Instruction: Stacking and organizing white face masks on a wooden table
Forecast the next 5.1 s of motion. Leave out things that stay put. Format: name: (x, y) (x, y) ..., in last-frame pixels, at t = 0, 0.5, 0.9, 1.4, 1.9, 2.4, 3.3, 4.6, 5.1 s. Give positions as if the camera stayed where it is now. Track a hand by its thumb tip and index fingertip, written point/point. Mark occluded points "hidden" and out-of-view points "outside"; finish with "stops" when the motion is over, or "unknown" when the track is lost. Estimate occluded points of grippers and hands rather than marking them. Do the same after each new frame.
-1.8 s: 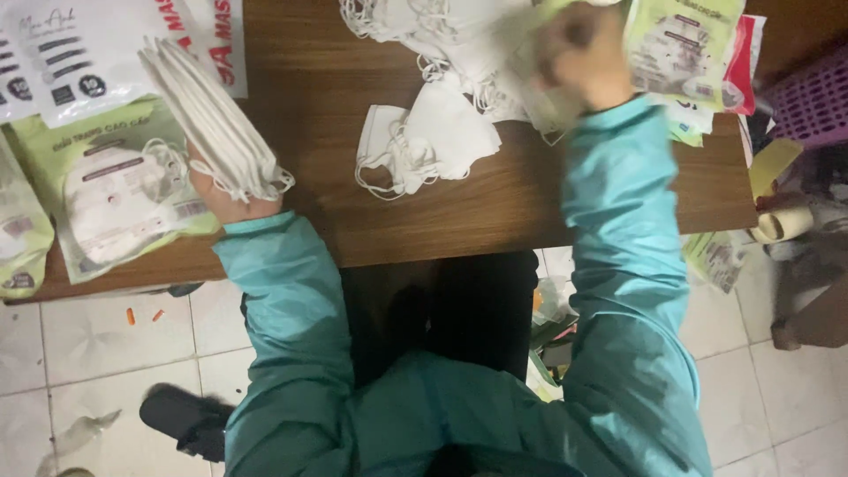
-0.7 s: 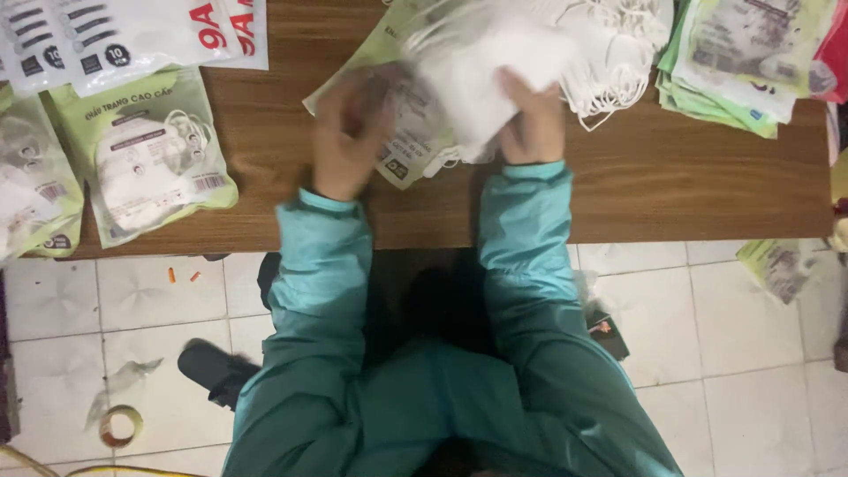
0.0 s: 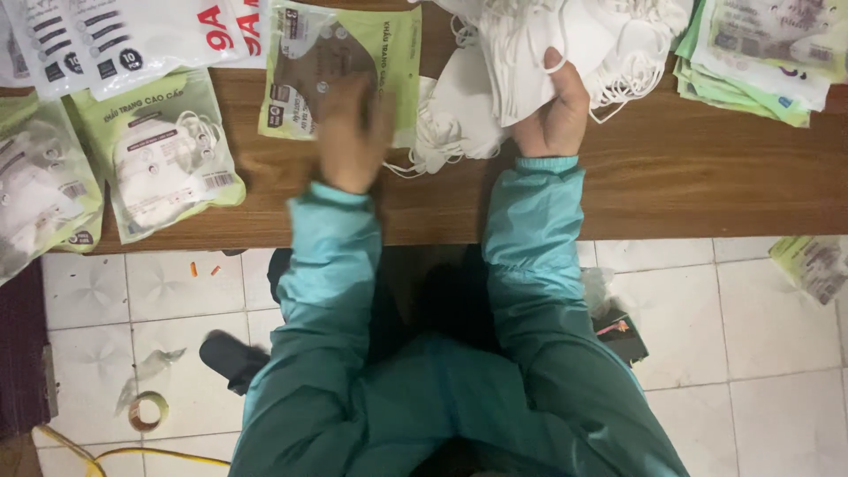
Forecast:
stack of white face masks: (537, 60) (520, 59) (509, 64) (400, 101) (412, 97) (406, 106) (368, 107) hidden hidden
green plastic mask bag: (341, 74) (325, 73) (328, 74) (320, 85) (309, 80) (327, 82) (360, 99) (130, 138) (131, 132)
left hand: (369, 98)/(365, 78) (378, 104)/(369, 101) (373, 97)/(375, 119) (375, 109)/(380, 109) (351, 87)/(357, 89) (363, 98)/(366, 92) (443, 124)/(457, 94) (161, 200)/(103, 150) (289, 170)/(227, 87)
right hand: (549, 53)/(532, 26) (534, 55)/(516, 36) (525, 66)/(513, 28) (409, 97)/(402, 76) (417, 96)/(412, 65) (412, 101)/(408, 75) (428, 88)/(420, 73) (449, 58)/(436, 62) (463, 96)/(480, 66)

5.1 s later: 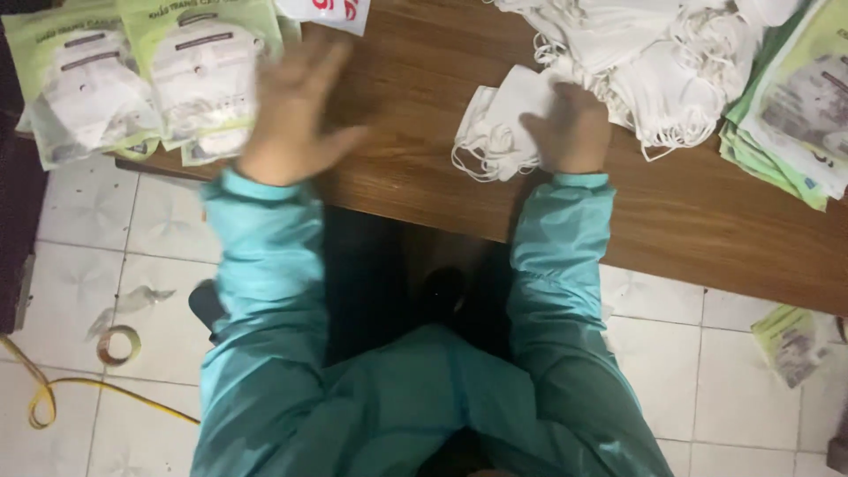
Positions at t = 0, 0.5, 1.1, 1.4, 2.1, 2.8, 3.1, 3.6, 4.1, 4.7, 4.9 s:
stack of white face masks: hidden (502, 108) (454, 64) (460, 76) (484, 104) (507, 136) (458, 68) (478, 83) (490, 95) (508, 136) (509, 135)
white face mask: hidden hidden (547, 121) (541, 121) (525, 142) hidden hidden hidden hidden hidden hidden
white face mask: hidden hidden hidden hidden hidden hidden (544, 127) (536, 126) (530, 143) hidden hidden
left hand: (361, 131)/(333, 39) (467, 79)/(463, 61) (418, 51)/(428, 45) (430, 56)/(434, 35) (468, 81)/(477, 71) (497, 108)/(513, 100) (438, 61)/(442, 43) (453, 67)/(459, 51) (463, 78)/(471, 60) (496, 105)/(513, 91) (495, 110)/(516, 97)
right hand: (530, 108)/(552, 86) (504, 104)/(523, 88) (551, 123)/(576, 86) (536, 135)/(574, 95) (553, 111)/(564, 103) (529, 110)/(535, 111) (555, 114)/(573, 106) (552, 133)/(569, 117) (556, 116)/(564, 117) (524, 116)/(531, 118) (526, 117)/(535, 118)

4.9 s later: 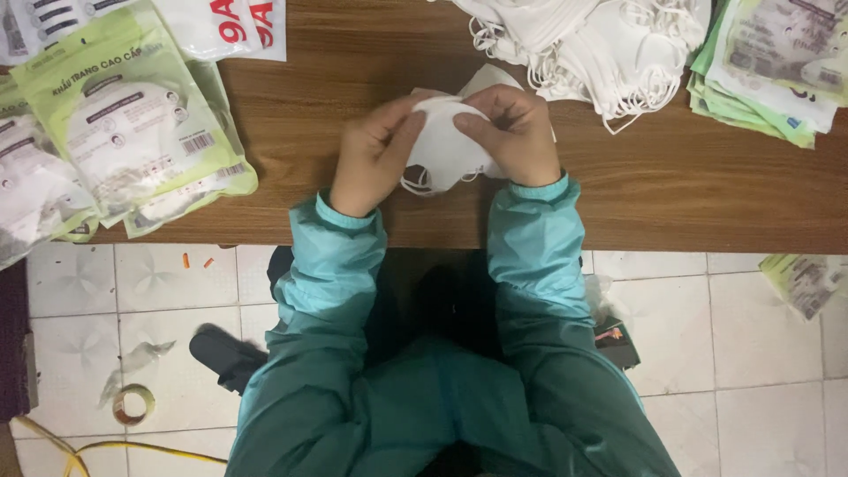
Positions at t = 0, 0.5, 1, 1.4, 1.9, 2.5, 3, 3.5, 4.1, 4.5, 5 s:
stack of white face masks: (444, 139) (393, 90) (399, 91) (436, 139) (445, 137) (394, 92) (412, 102) (423, 120) (399, 111) (406, 111) (438, 138)
white face mask: hidden hidden hidden hidden hidden (490, 113) (470, 139) hidden hidden hidden hidden
left hand: (419, 119)/(439, 100) (346, 81)/(348, 57) (357, 87)/(357, 61) (407, 106)/(417, 89) (426, 123)/(430, 92) (345, 84)/(352, 59) (387, 96)/(390, 69) (392, 97)/(402, 91) (340, 77)/(358, 76) (357, 85)/(368, 77) (409, 101)/(426, 95)
right hand: (461, 114)/(470, 114) (504, 116)/(518, 92) (491, 115)/(512, 91) (452, 138)/(465, 120) (448, 130)/(463, 115) (513, 115)/(524, 85) (490, 111)/(501, 101) (493, 105)/(499, 97) (522, 114)/(524, 95) (548, 88)/(566, 88) (469, 111)/(475, 110)

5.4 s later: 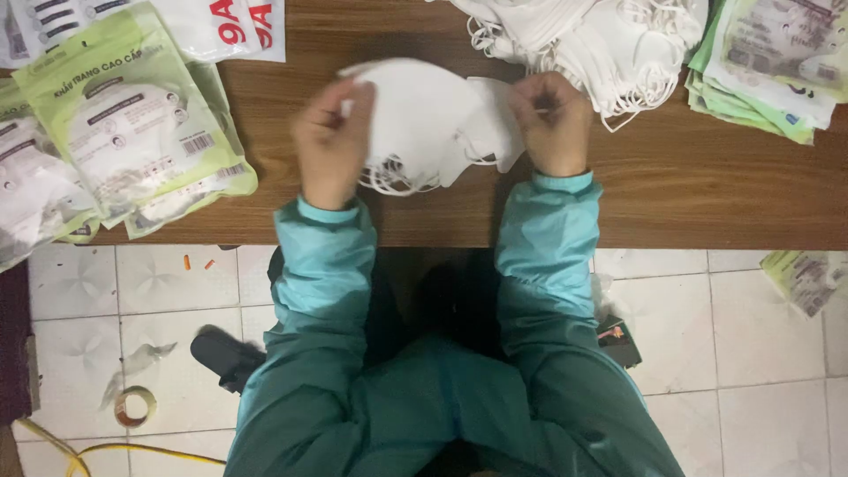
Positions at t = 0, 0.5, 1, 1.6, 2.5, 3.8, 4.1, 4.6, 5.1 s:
stack of white face masks: (411, 117) (374, 99) (403, 109) (429, 132) (350, 82) (397, 107) (389, 99) (438, 115) (434, 125)
white face mask: (496, 122) (488, 118) (464, 130) hidden hidden hidden hidden hidden hidden
white face mask: hidden hidden hidden hidden (461, 126) (465, 143) (470, 143) hidden hidden
left hand: (375, 94)/(376, 83) (316, 77)/(311, 63) (372, 87)/(373, 77) (404, 101)/(413, 90) (281, 70)/(283, 55) (366, 83)/(367, 74) (354, 78)/(354, 69) (385, 84)/(393, 76) (382, 82)/(404, 79)
right hand: (507, 95)/(514, 91) (510, 119)/(520, 97) (485, 119)/(496, 92) (448, 129)/(464, 101) (484, 125)/(501, 96) (493, 115)/(507, 62) (513, 112)/(519, 75) (495, 96)/(504, 73) (480, 98)/(486, 78)

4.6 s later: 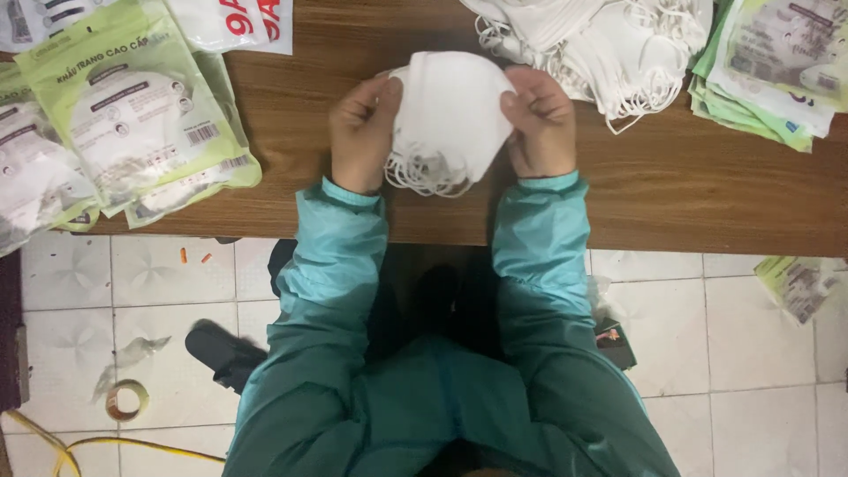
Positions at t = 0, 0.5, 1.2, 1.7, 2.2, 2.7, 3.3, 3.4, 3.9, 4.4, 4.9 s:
stack of white face masks: (448, 117) (443, 126) (447, 121) (429, 111) (421, 103) (427, 102) (402, 85) (406, 92) (427, 108) (435, 117) (440, 117)
white face mask: hidden hidden hidden (640, 58) (646, 47) (448, 64) hidden hidden hidden hidden hidden
left hand: (396, 84)/(404, 76) (394, 82)/(415, 79) (392, 79)/(413, 79) (390, 85)/(389, 68) (384, 79)/(382, 62) (385, 82)/(383, 71) (364, 76)/(346, 59) (363, 80)/(329, 49) (361, 69)/(402, 69) (369, 82)/(399, 59) (390, 79)/(403, 71)
right hand: (505, 99)/(515, 76) (489, 101)/(495, 81) (494, 91)/(501, 78) (638, 88)/(649, 70) (617, 77)/(617, 74) (497, 102)/(500, 131) (470, 101)/(464, 97) (490, 110)/(501, 62) (452, 118)/(462, 85) (440, 116)/(451, 101) (447, 122)/(455, 93)

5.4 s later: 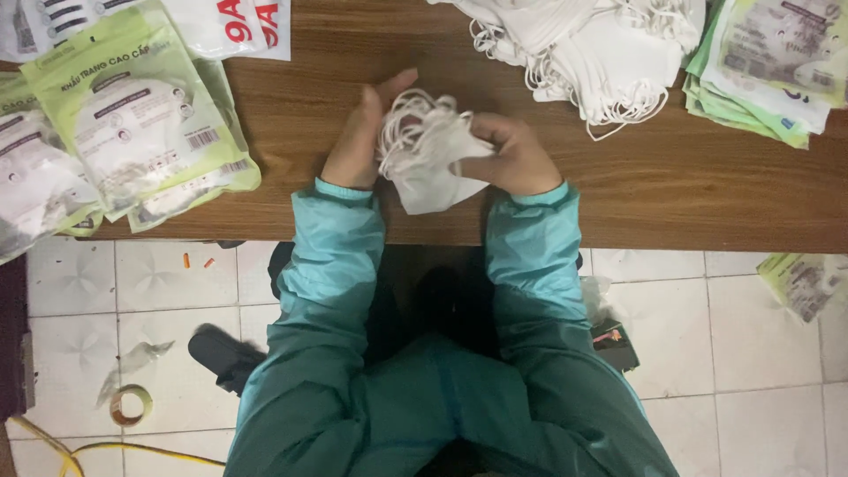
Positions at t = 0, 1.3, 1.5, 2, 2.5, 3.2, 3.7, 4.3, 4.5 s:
stack of white face masks: (432, 156) (430, 113) stops
left hand: (354, 84)/(413, 78) (399, 94)/(415, 73) stops
right hand: (448, 166)/(441, 125) (475, 110)/(478, 96) (475, 116)/(478, 95) (471, 115)/(472, 99) (468, 118)/(476, 77) (468, 119)/(473, 84) (470, 117)/(490, 67) (467, 127)/(477, 91) (473, 114)/(480, 78)

